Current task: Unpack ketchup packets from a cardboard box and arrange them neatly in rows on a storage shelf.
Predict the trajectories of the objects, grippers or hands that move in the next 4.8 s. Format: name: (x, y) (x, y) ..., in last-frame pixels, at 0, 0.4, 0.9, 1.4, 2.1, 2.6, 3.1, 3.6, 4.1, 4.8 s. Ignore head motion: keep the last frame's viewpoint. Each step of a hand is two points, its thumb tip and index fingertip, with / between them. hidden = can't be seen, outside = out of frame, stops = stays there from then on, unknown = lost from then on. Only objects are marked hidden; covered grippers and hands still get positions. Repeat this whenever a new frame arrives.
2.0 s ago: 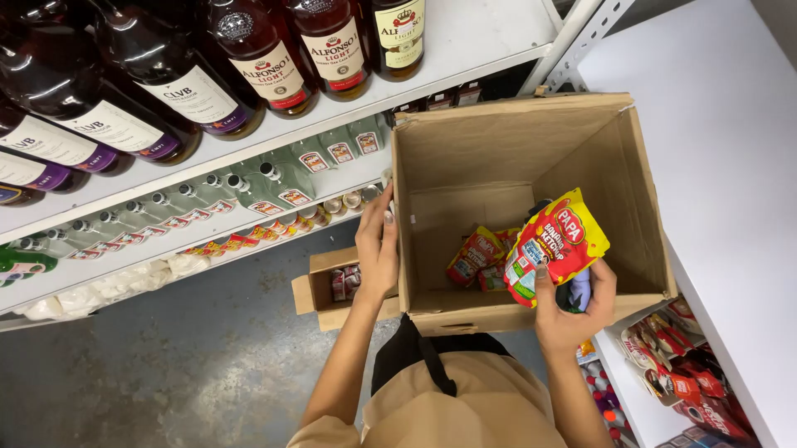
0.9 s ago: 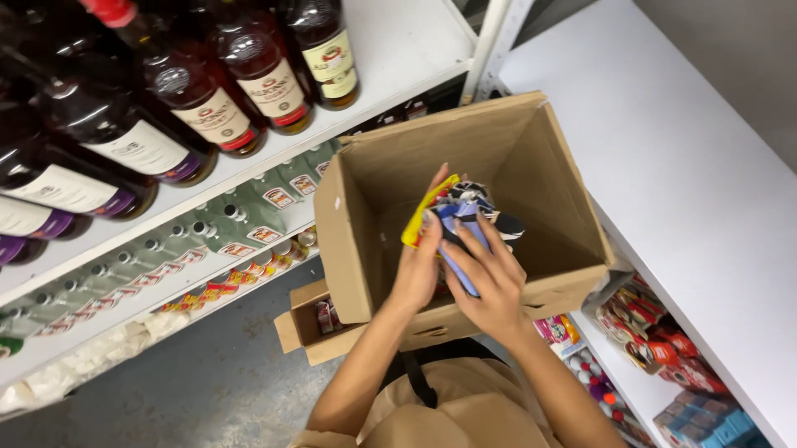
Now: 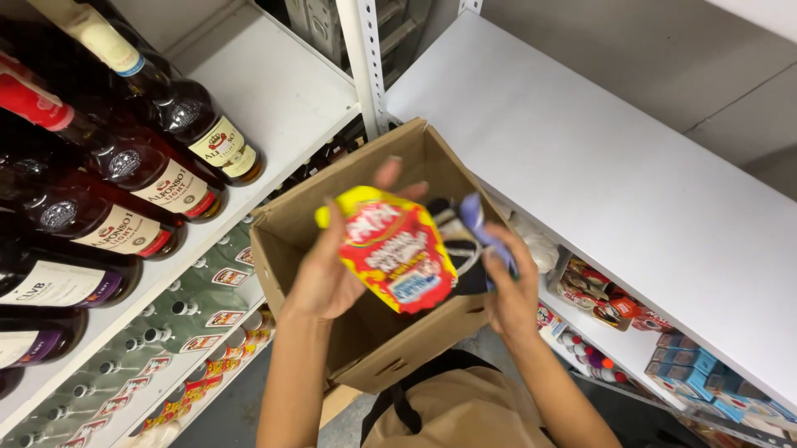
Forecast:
red and yellow banana ketchup pouch: (392, 249) (429, 215) (426, 224) (434, 231) (428, 240) (397, 249) (380, 229) (336, 231) (463, 214) (522, 242)
multicolored wiping cloth: (473, 246) (481, 253) (472, 257) (482, 270) (478, 273) (444, 266) (390, 261) (399, 287) (414, 292) (439, 301)
left hand: (327, 197)/(394, 165) (387, 207)/(330, 156) (417, 221)/(390, 171) (424, 238)/(388, 175) (424, 225)/(389, 179) (357, 229)/(392, 186) (344, 209)/(378, 176) (276, 208)/(303, 156) (440, 198)/(402, 129) (585, 176)/(568, 173)
right hand: (482, 259)/(475, 231) (442, 258)/(467, 223) (443, 262)/(467, 235) (454, 272)/(476, 246) (452, 280)/(474, 256) (454, 289)/(464, 253) (403, 303)/(367, 278) (396, 298)/(395, 249) (465, 266)/(470, 230) (525, 288)/(518, 256)

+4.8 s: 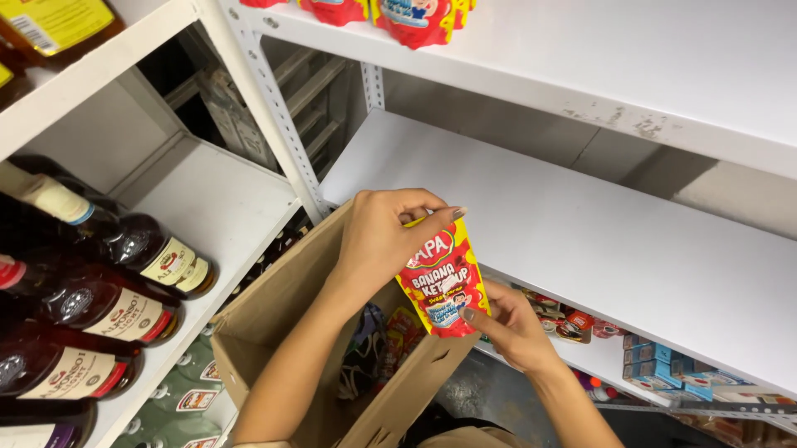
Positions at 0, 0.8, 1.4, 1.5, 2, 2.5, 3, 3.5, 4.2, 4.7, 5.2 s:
red and yellow banana ketchup pouch: (442, 274) (516, 226) (569, 52) (570, 36) (579, 52) (619, 40) outside outside outside stops
left hand: (456, 211)/(447, 211) (648, 172)/(580, 156) (540, 113)/(558, 118) (547, 108)/(559, 108) (550, 133)/(562, 116) (571, 137)/(583, 92) (585, 86)/(595, 55) (615, 62)/(592, 30) (613, 23)/outside (614, 24)/(580, 5) (614, 28)/(581, 7)
right hand: (466, 313)/(454, 286) (551, 243)/(548, 212) (622, 90)/(603, 97) (596, 101)/(592, 137) (607, 117)/(593, 159) outside/(659, 5) outside outside outside outside outside

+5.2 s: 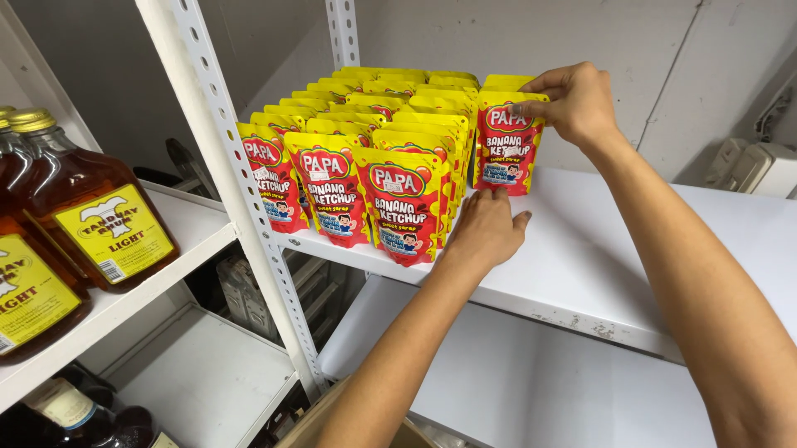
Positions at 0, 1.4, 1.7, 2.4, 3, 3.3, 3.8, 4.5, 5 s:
multicolored wiping cloth: hidden outside outside outside outside (344, 406) outside outside outside
left hand: (527, 215)/(500, 199) outside outside outside outside outside outside outside outside
right hand: (517, 108)/(529, 89) outside outside outside outside/(340, 418) (342, 423)/(341, 382) outside outside outside

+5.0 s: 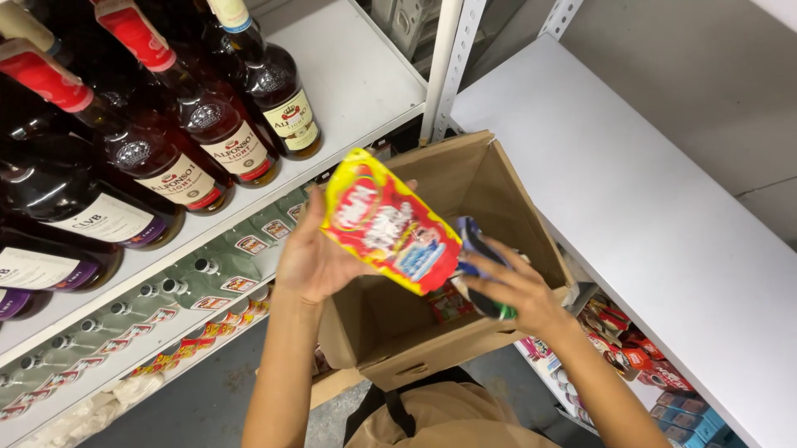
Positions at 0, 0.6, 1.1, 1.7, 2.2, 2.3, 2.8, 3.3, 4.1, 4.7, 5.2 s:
red and yellow banana ketchup pouch: (391, 224) (451, 223) (434, 249) (399, 224) (393, 216) (402, 222) (430, 240) (429, 227) (451, 262) (450, 236) (482, 238)
multicolored wiping cloth: (483, 268) (507, 256) (483, 217) (416, 298) (412, 305) stops
left hand: (312, 188)/(383, 170) (416, 194)/(391, 148) (404, 207)/(450, 211) (384, 192)/(407, 159) (355, 185)/(393, 159) (365, 188)/(410, 174) (455, 282)/(464, 255) (459, 294)/(463, 267) (449, 312)/(449, 281) (434, 270)/(443, 244) (442, 224)/(478, 218)
right hand: (474, 297)/(466, 279) (479, 260)/(482, 233) (470, 237)/(482, 213) (413, 340)/(404, 320) (446, 245)/(429, 258) (445, 237)/(432, 252) (472, 226)/(474, 237) (479, 223)/(481, 234) (474, 280)/(463, 268) (445, 299)/(449, 285) (518, 276)/(506, 260)

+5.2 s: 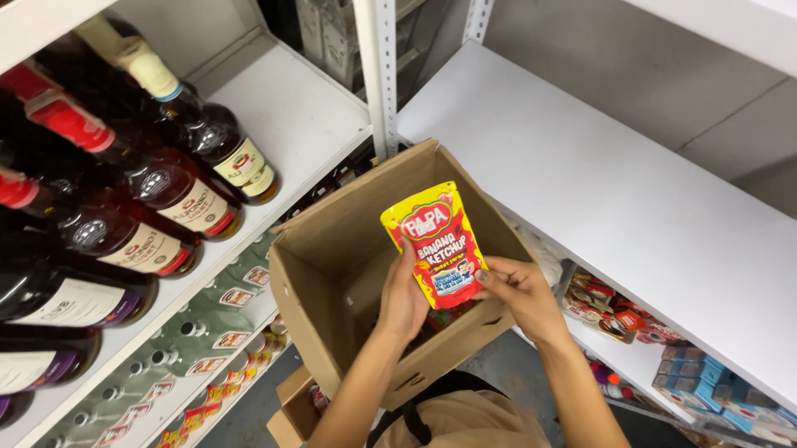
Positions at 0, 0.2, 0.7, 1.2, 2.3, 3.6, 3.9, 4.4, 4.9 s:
red and yellow banana ketchup pouch: (436, 246) (468, 249) (698, 192) outside outside outside hidden hidden hidden
multicolored wiping cloth: (401, 323) (401, 323) (401, 323) (401, 323) (401, 323) (401, 323) (401, 323) (401, 323) (417, 310)
left hand: (396, 243)/(430, 228) (426, 199)/(449, 173) (781, 104)/outside outside outside (586, 154)/(565, 157) (423, 269)/(425, 267) (398, 338)/(378, 316) (406, 310)/(395, 302)
right hand: (481, 274)/(468, 261) (499, 281)/(488, 269) (704, 214)/(695, 194) outside outside (580, 119)/(581, 109) (419, 234)/(418, 226) (414, 264)/(411, 251) (428, 283)/(422, 282)

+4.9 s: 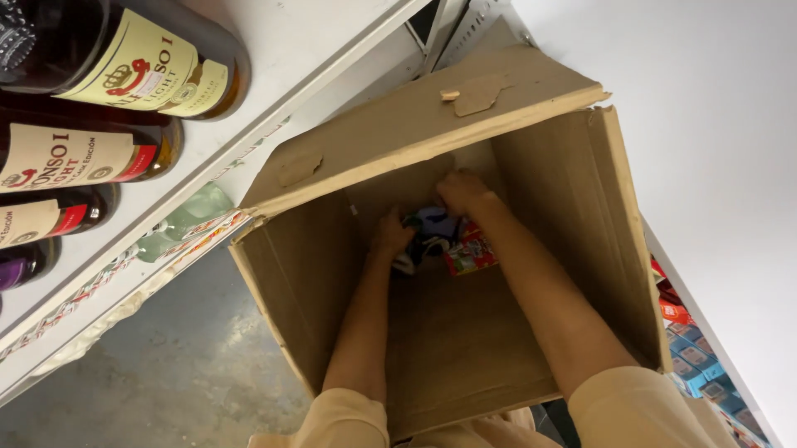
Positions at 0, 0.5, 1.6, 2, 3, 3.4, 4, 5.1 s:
red and yellow banana ketchup pouch: (470, 233) (435, 225) (424, 234) (391, 442) outside outside outside hidden
multicolored wiping cloth: (427, 233) (469, 216) (510, 244) outside outside outside outside outside
left hand: (414, 227)/(402, 210) (417, 178)/(439, 196) (409, 226)/(417, 194) (337, 262)/(390, 241) (299, 314)/(349, 254) (286, 338)/(363, 258) (352, 369)/(414, 260) (188, 386)/(293, 283)
right hand: (451, 209)/(444, 204) (452, 217)/(460, 200) (501, 259)/(514, 174) (410, 401)/(427, 379) (414, 436)/(347, 435) (470, 365)/(464, 286) outside (413, 402)/(405, 347)

